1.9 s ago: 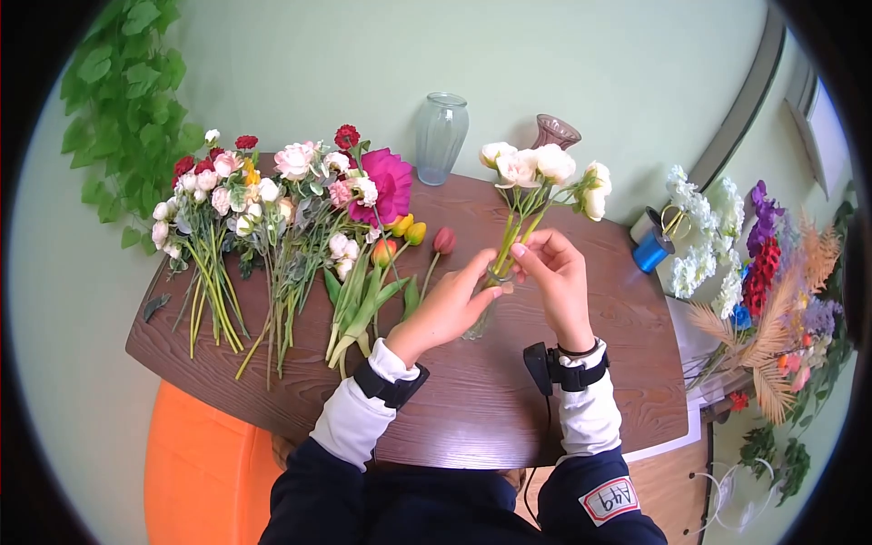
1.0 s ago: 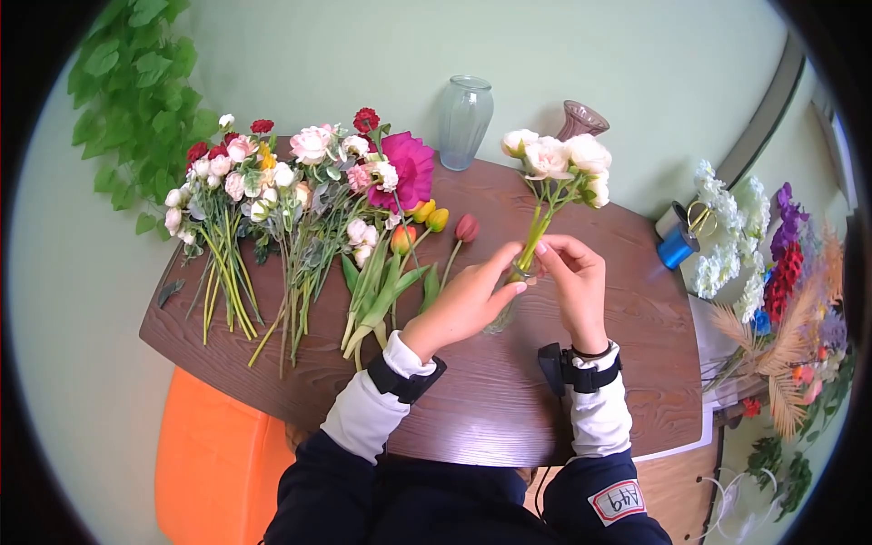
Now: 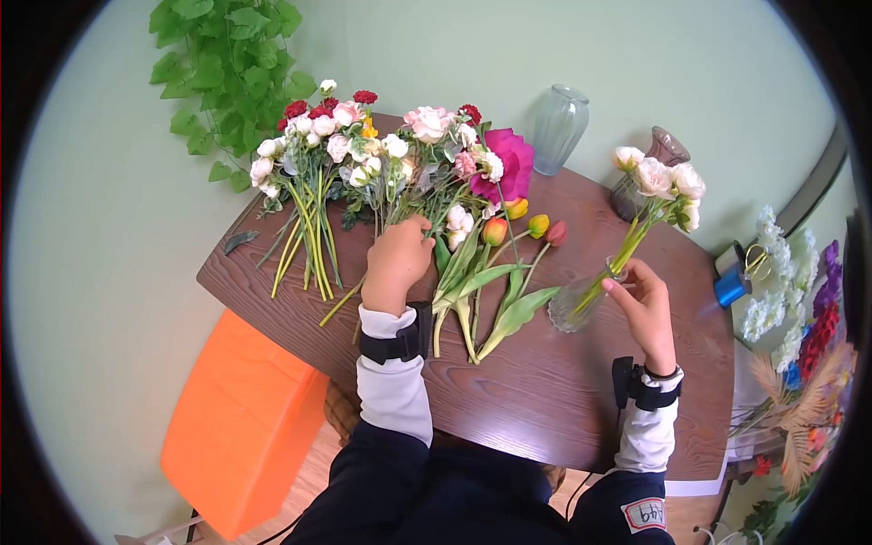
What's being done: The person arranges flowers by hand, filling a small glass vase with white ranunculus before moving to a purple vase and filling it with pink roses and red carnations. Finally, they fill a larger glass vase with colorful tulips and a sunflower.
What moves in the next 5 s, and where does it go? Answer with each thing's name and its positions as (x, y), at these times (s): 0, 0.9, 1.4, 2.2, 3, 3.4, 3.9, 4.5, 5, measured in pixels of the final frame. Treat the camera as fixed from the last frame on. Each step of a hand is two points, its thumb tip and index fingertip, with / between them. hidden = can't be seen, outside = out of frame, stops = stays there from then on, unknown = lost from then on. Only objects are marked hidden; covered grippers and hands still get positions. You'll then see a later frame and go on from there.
white ranunculus stem: hidden hidden (398, 254) (428, 244) (551, 214) (586, 214) (604, 201) (738, 253) (733, 239)
white ranunculus stem: hidden hidden (392, 256) (423, 238) (533, 195) (569, 203) (545, 188) (518, 184) (527, 192)
bunch of pink flowers and greenery: (406, 198) (405, 196) (402, 203) (384, 192) (392, 204) stops
left hand: (426, 238)/(420, 225) (397, 240)/(388, 229) (392, 254)/(375, 235) (373, 235)/(377, 228) (386, 233)/(371, 204) (575, 249)/(583, 241) (557, 233)/(568, 225) (548, 229)/(548, 205) (553, 234)/(554, 213)
right hand: (606, 283)/(612, 269) (439, 278)/(442, 272) (427, 302)/(432, 283) (418, 245)/(421, 255) (534, 266)/(523, 259) (565, 290)/(562, 280) (587, 251)/(587, 242) (720, 250)/(722, 244) (700, 240)/(701, 229)

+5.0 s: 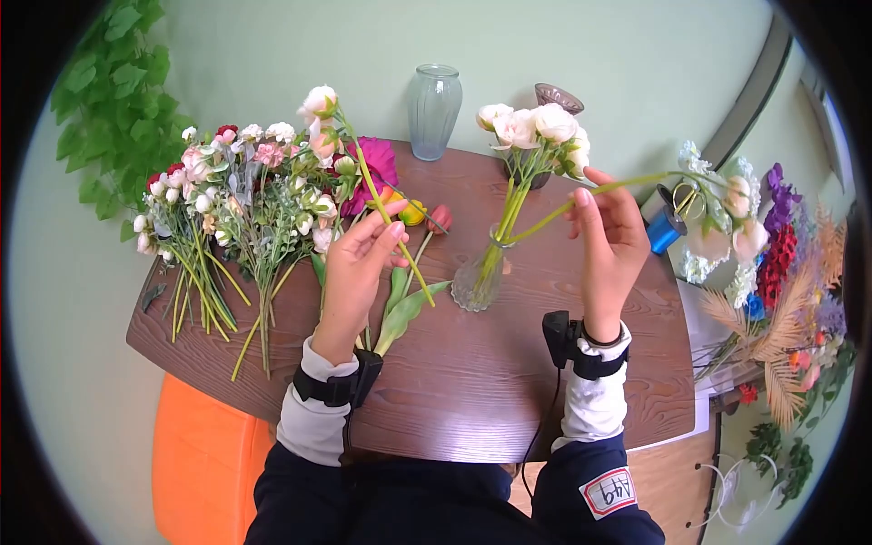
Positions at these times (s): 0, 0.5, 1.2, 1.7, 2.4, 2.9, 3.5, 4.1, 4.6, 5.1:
white ranunculus stem: (627, 183) (561, 168) (544, 186) (541, 194) (538, 204) (538, 204) (538, 204) (538, 204) hidden hidden
white ranunculus stem: (372, 188) (379, 190) (384, 195) (386, 195) (464, 213) (636, 210) (634, 197) (580, 185) (559, 187) (551, 194)
left hand: (399, 227)/(403, 203) (405, 231)/(412, 208) (408, 233)/(416, 212) (411, 236)/(419, 216) (459, 282)/(467, 271) (466, 289)/(476, 276) unknown
right hand: (581, 192)/(581, 180) (527, 206)/(530, 205) (524, 213)/(527, 212) (529, 208)/(531, 210) (475, 265)/(476, 255) (639, 201)/(627, 205) (619, 195)/(615, 200) (554, 200)/(561, 208) (530, 210)/(537, 223) (529, 214)/(536, 220)

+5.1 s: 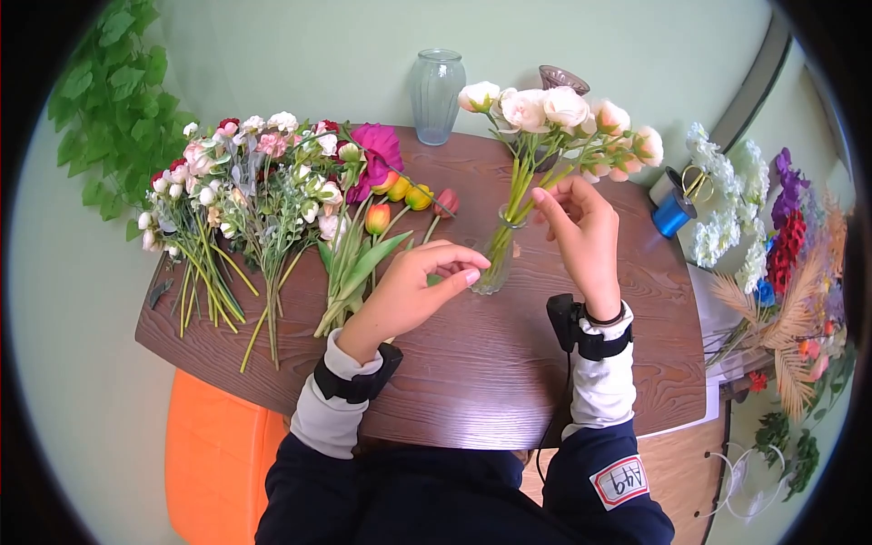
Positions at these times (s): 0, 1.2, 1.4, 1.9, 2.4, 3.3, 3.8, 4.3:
white ranunculus stem: (559, 174) (543, 183) stops
white ranunculus stem: (296, 262) (296, 262) (296, 262) (296, 262) (296, 262) (292, 281) (348, 137) (341, 235)
right hand: (537, 194)/(545, 201) (533, 204)/(545, 209) (535, 213)/(548, 217) (536, 227)/(553, 230) (379, 319)/(395, 308) (279, 353)/(271, 348) (363, 151)/(344, 129) (370, 296)/(326, 279)

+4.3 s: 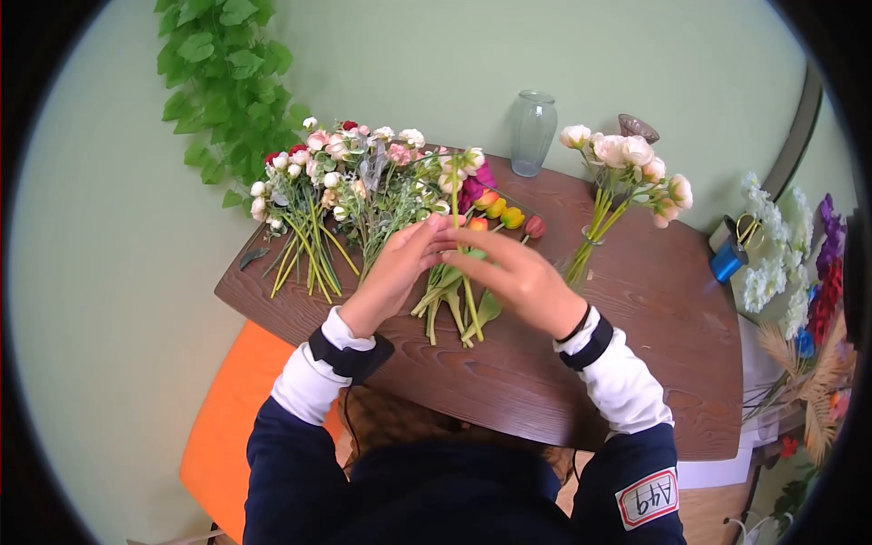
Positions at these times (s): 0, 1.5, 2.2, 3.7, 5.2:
white ranunculus stem: (456, 229) (690, 199) (648, 182) (613, 203) (628, 216)
left hand: (435, 221)/(458, 221) (587, 243)/(585, 213) (592, 242)/(598, 223) (589, 241)/(593, 225) (525, 193)/(526, 171)
right hand: (484, 271)/(457, 249) (660, 212)/(664, 204) (624, 203)/(631, 197) (607, 214)/(613, 207) (584, 251)/(594, 241)

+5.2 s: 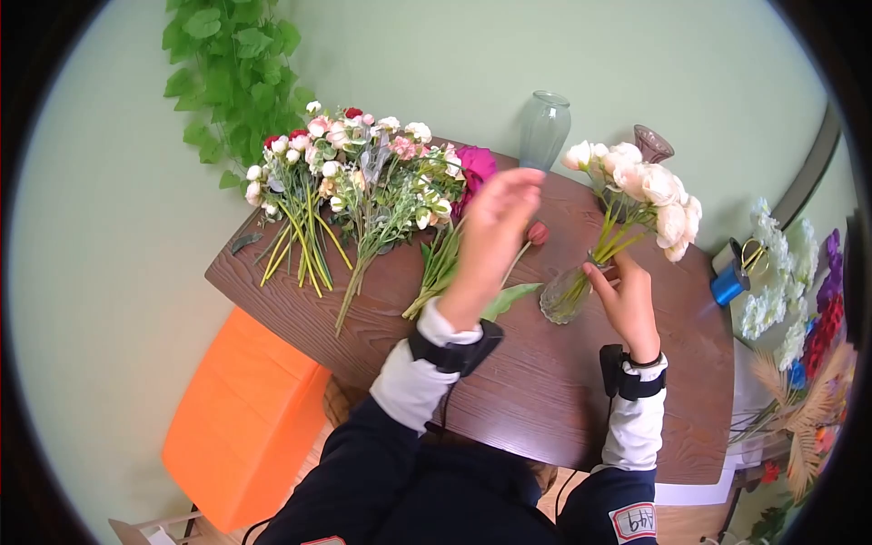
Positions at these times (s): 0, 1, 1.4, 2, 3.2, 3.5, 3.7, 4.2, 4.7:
white ranunculus stem: hidden hidden hidden hidden (324, 206) (357, 190) (436, 191) (567, 150) (589, 144)
bunch of pink flowers and greenery: (380, 202) (381, 185) (423, 155) (444, 194) stops
left hand: (534, 203)/(537, 178) (359, 227)/(360, 230) (399, 211)/(400, 191) (339, 234)/(321, 215) (323, 237)/(316, 214) (357, 207)/(360, 195) (435, 209)/(440, 191) (591, 185)/(593, 165) (609, 176)/(606, 150)
right hand: (589, 267)/(600, 257) (605, 277)/(615, 269) (602, 277)/(612, 266) (600, 274)/(609, 265) (599, 275)/(609, 266) (599, 273)/(613, 266) (602, 277)/(617, 268) (641, 274)/(641, 283) (641, 273)/(639, 281)

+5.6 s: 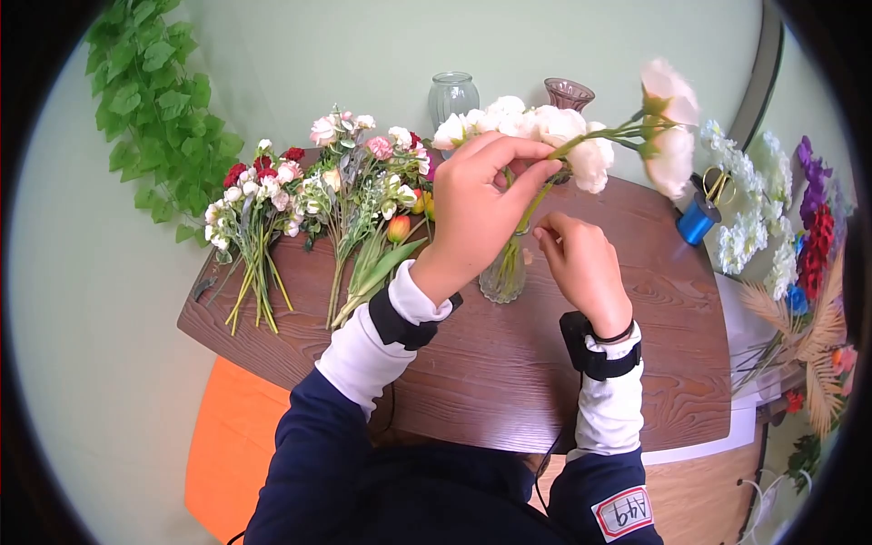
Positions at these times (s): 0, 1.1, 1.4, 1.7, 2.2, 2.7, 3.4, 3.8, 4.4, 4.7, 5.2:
white ranunculus stem: (579, 140) (579, 191) (577, 192) (565, 190) (552, 194) (559, 190) (547, 191) (552, 193) (545, 194) (545, 199) (535, 195)
left hand: (548, 168)/(543, 154) (523, 204)/(515, 189) (523, 199)/(514, 188) (514, 199)/(507, 192) (514, 199)/(507, 188) (515, 191)/(511, 173) (525, 188)/(513, 190) (510, 180)/(503, 183) (518, 190)/(511, 186) (515, 203)/(503, 184) (517, 187)/(505, 176)
right hand: (545, 232)/(548, 236) (565, 195)/(573, 194) (565, 197)/(574, 196) (553, 202)/(561, 198) (540, 209)/(548, 203) (556, 195)/(558, 193) (541, 208)/(542, 194) (544, 210)/(546, 196) (548, 205)/(550, 189) (550, 203)/(554, 188) (545, 207)/(549, 194)

